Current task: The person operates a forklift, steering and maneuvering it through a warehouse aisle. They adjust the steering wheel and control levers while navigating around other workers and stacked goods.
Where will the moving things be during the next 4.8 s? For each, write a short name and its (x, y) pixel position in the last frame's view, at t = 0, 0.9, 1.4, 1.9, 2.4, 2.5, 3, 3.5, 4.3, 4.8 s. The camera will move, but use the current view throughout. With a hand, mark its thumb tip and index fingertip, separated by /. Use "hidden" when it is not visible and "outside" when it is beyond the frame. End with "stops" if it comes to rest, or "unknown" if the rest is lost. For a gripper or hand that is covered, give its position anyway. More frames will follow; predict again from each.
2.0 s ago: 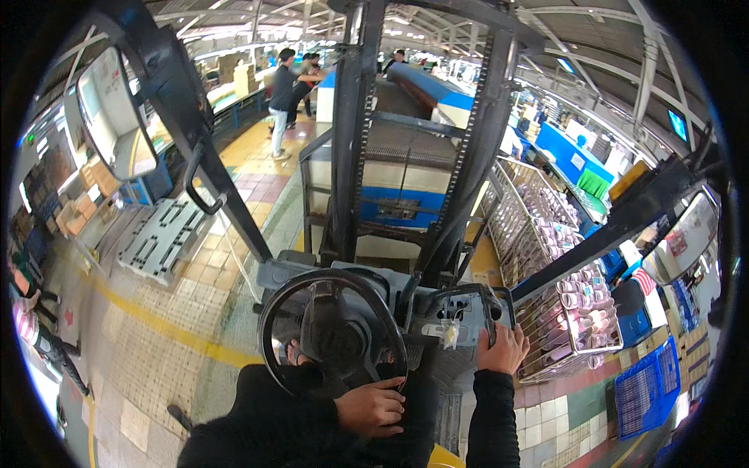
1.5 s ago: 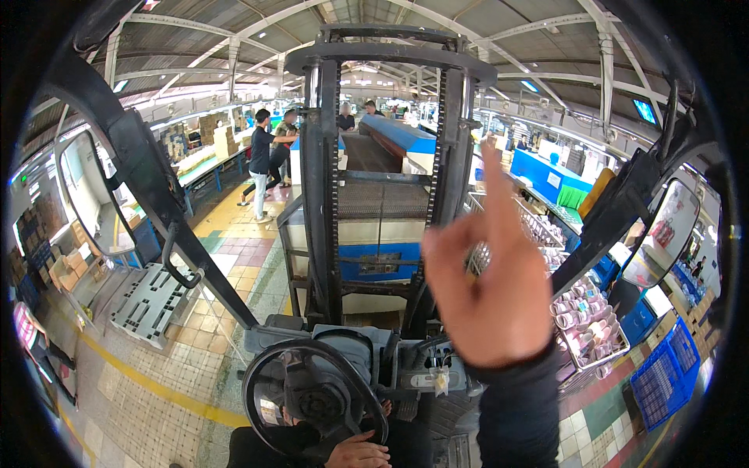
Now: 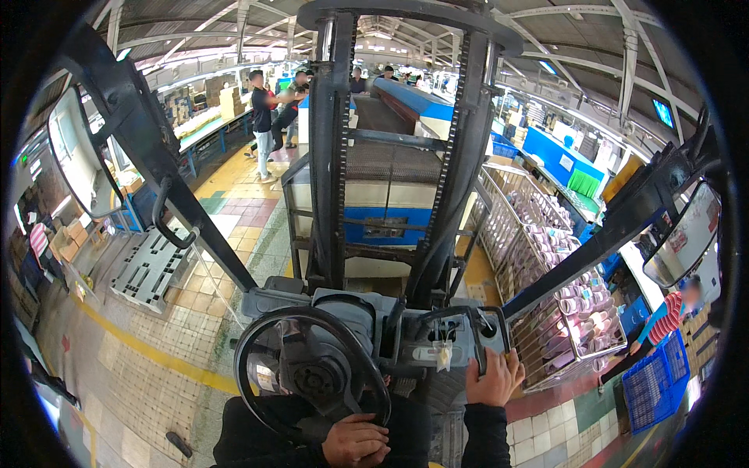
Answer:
black steering wheel: (312, 376) (314, 376) (316, 374) (316, 373) (320, 365) (322, 366) (324, 354) (330, 336) (345, 296) (346, 263)
black control lever: (480, 356) (482, 356) (482, 356) (483, 356) (484, 345) (484, 343) (486, 335) (484, 319) (478, 288) (467, 266)
left hand: (389, 449)/(381, 451) (388, 449)/(381, 452) (390, 451)/(386, 446) (395, 442)/(394, 437) (401, 422)/(406, 417) (403, 419)/(408, 413) (413, 398)/(416, 392) (427, 323)/(423, 318) (318, 356)/(332, 346) (293, 276)/(300, 262)
right hand: (474, 362)/(489, 350) (479, 375)/(491, 362) (482, 372)/(490, 359) (479, 367)/(493, 349) (483, 218)/(568, 125) (451, 254)/(513, 174) (477, 333)/(495, 324) (476, 321)/(490, 315) (470, 288)/(483, 284) (461, 261)/(473, 260)

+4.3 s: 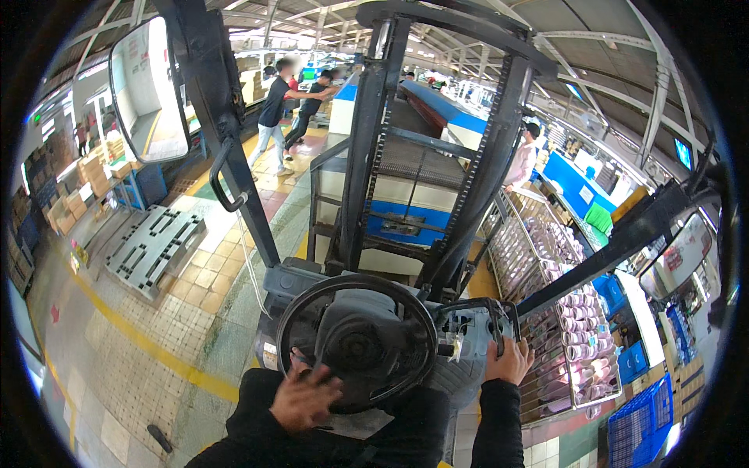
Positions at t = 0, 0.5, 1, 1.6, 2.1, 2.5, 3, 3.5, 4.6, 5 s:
black steering wheel: (357, 343) (363, 305) (368, 275) (364, 255) (379, 234) (387, 215) (391, 197) (398, 177) (395, 163) (397, 154)
black control lever: (499, 342) (491, 315) (491, 290) (487, 267) (487, 251) (487, 251) (487, 251) (487, 251) (465, 169) (458, 157)
yellow-handled control lever: hidden hidden hidden hidden (505, 269) (493, 230) (493, 230) hidden hidden hidden
left hand: (321, 405)/(337, 397) (299, 313)/(310, 298) (314, 284)/(322, 276) (390, 325)/(400, 310) (428, 211)/(433, 206) (405, 177)/(406, 174) (403, 163)/(404, 162) (397, 148)/(398, 147) (419, 192)/(426, 184) (399, 179)/(406, 171)
right hand: (492, 343)/(505, 339) (486, 311)/(498, 310) (485, 285)/(496, 284) (483, 269)/(492, 262) (484, 274)/(513, 269) (457, 196)/(484, 174) (460, 90)/(480, 70) (463, 153)/(478, 141) (463, 175)/(470, 172) (458, 165)/(464, 162)

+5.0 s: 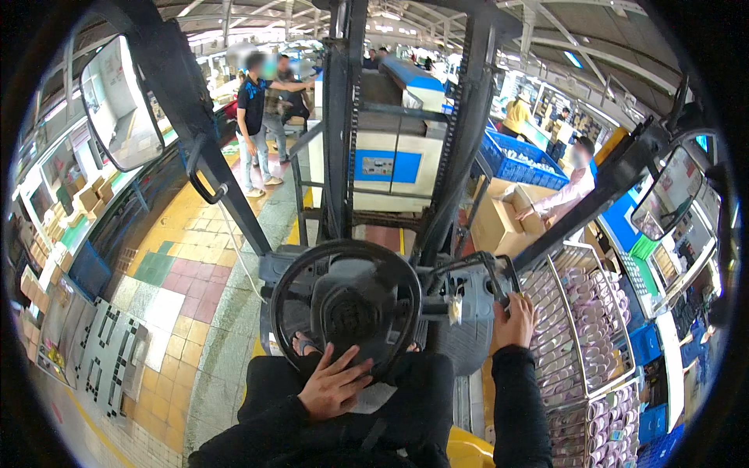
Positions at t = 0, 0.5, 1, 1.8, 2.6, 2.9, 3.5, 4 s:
black steering wheel: (346, 314) (351, 265) (360, 221) (371, 163) (371, 137) (369, 129) (373, 113) (375, 106)
black control lever: (501, 296) (485, 216) (467, 175) (447, 131) (432, 110) (425, 103) (419, 94) (417, 91)
left hand: (353, 397)/(368, 379) (412, 318)/(426, 298) (427, 202)/(430, 198) (419, 154)/(422, 150) (397, 147)/(401, 141) (391, 137)/(395, 131) (400, 109)/(403, 106) (399, 102)/(401, 99)
right hand: (496, 306)/(509, 294) (482, 227)/(493, 221) (469, 189)/(478, 184) (450, 144)/(457, 141) (435, 120)/(441, 118) (427, 112)/(433, 111) (421, 101)/(426, 100) (418, 97)/(423, 96)

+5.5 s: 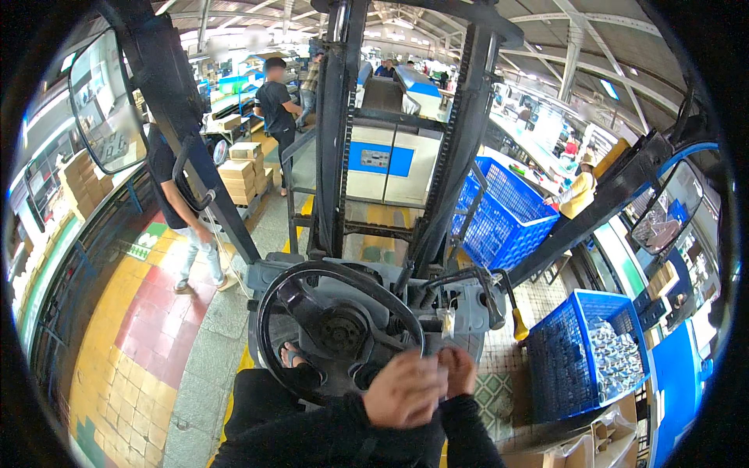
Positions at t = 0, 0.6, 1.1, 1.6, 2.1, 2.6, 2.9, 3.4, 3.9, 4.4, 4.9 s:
black steering wheel: (341, 331) (340, 322) (340, 322) (340, 318) (343, 317) (346, 316) (346, 316) (339, 304) (334, 304) (337, 297) (339, 286)
black control lever: (495, 316) (495, 316) (495, 316) (495, 316) (495, 316) (495, 316) (495, 316) (480, 295) (467, 279) (468, 271) (469, 266)
yellow-handled control lever: (520, 326) (520, 326) (520, 326) (520, 326) (520, 326) (520, 326) (520, 326) (511, 314) (503, 303) (502, 295) (501, 289)
left hand: (430, 409)/(439, 396) (407, 331)/(421, 308) (436, 32)/outside (324, 262)/(308, 242) (313, 264)/(297, 245) (304, 267)/(288, 246) (325, 330)/(305, 290) (455, 347)/(457, 305) (345, 220)/(325, 229) (367, 221)/(349, 224) (409, 249)/(392, 243)
right hand: (442, 356)/(441, 357) (470, 367)/(454, 370) (421, 149)/(419, 139) (411, 382)/(412, 378) (413, 376)/(413, 375) (411, 374)/(411, 372) (448, 315)/(445, 319) (450, 160)/(448, 156) (462, 285)/(474, 277) (463, 280)/(473, 272) (465, 272)/(473, 265)

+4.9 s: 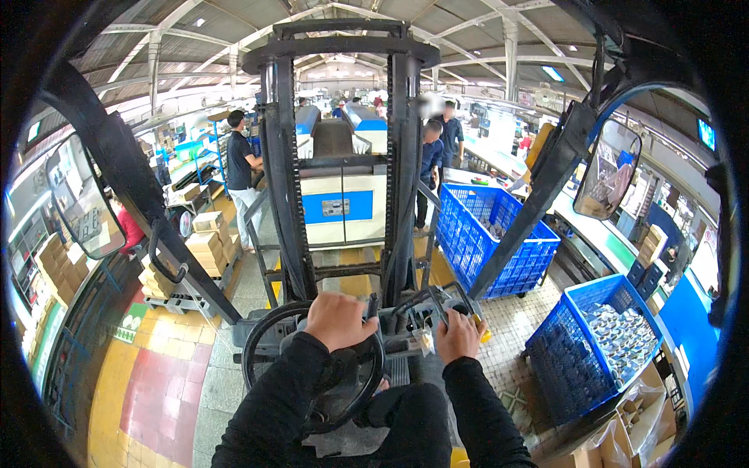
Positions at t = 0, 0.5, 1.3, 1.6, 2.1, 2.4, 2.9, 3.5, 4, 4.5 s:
black steering wheel: (312, 367) (311, 356) (314, 357) (312, 358) (310, 356) (312, 357) (313, 350) (313, 356) (310, 351) (314, 344)
black control lever: (444, 316) (446, 316) (455, 315) (446, 282) (445, 278) (442, 278) (447, 282) (452, 286) (454, 315) (449, 312)
yellow-handled control lever: (482, 332) (482, 327) (480, 318) (480, 318) (480, 318) (480, 318) (480, 318) (480, 318) (480, 314) (476, 310)
left hand: (373, 320)/(355, 317) (422, 364)/(409, 354) (419, 383)/(415, 382) (413, 378)/(409, 376) (415, 371)/(410, 366) (408, 362)/(405, 352) (408, 354)/(403, 348) (412, 356)/(404, 347) (407, 351)/(400, 343) (406, 346)/(399, 337)
right hand: (441, 322)/(449, 312) (442, 318)/(451, 305) (440, 346)/(461, 321) (428, 315)/(449, 288) (423, 313)/(445, 282) (419, 312)/(441, 282) (423, 301)/(444, 272) (438, 317)/(454, 293) (449, 315)/(457, 309) (445, 313)/(454, 306)

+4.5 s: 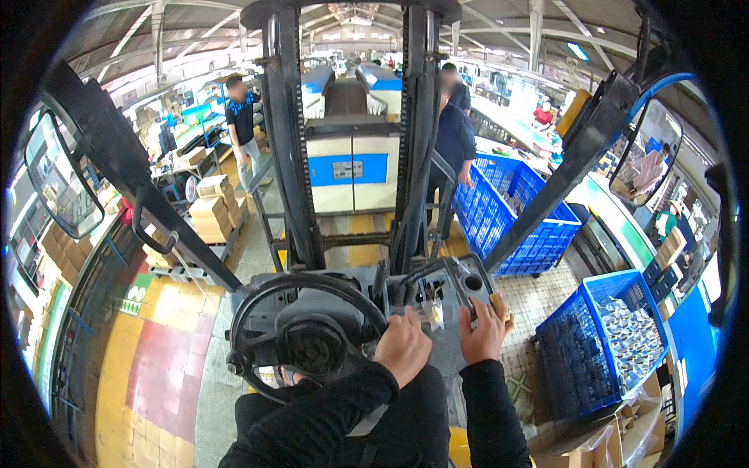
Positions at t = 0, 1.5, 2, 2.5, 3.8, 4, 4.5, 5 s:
black steering wheel: (310, 340) (327, 295) (322, 250) (326, 211) (328, 177) (326, 174) (324, 160) (328, 158)
black control lever: (468, 308) (460, 259) (449, 229) (432, 195) (409, 180) (408, 177) (405, 173) (401, 162)
yellow-handled control lever: (500, 309) (484, 262) (470, 229) (451, 197) (422, 155) stops
left hand: (417, 344)/(409, 332) (388, 391)/(397, 343) (394, 212)/(376, 183) (307, 195)/(287, 179) (351, 212)/(349, 189) (322, 195)/(318, 175) (337, 136)/(322, 123) (370, 149)/(354, 148)
right hand: (464, 308)/(474, 300) (455, 262)/(464, 258) (447, 230)/(453, 226) (430, 198)/(437, 196) (409, 185)/(416, 182) (407, 181)/(413, 179) (405, 175)/(411, 174) (400, 164)/(406, 165)

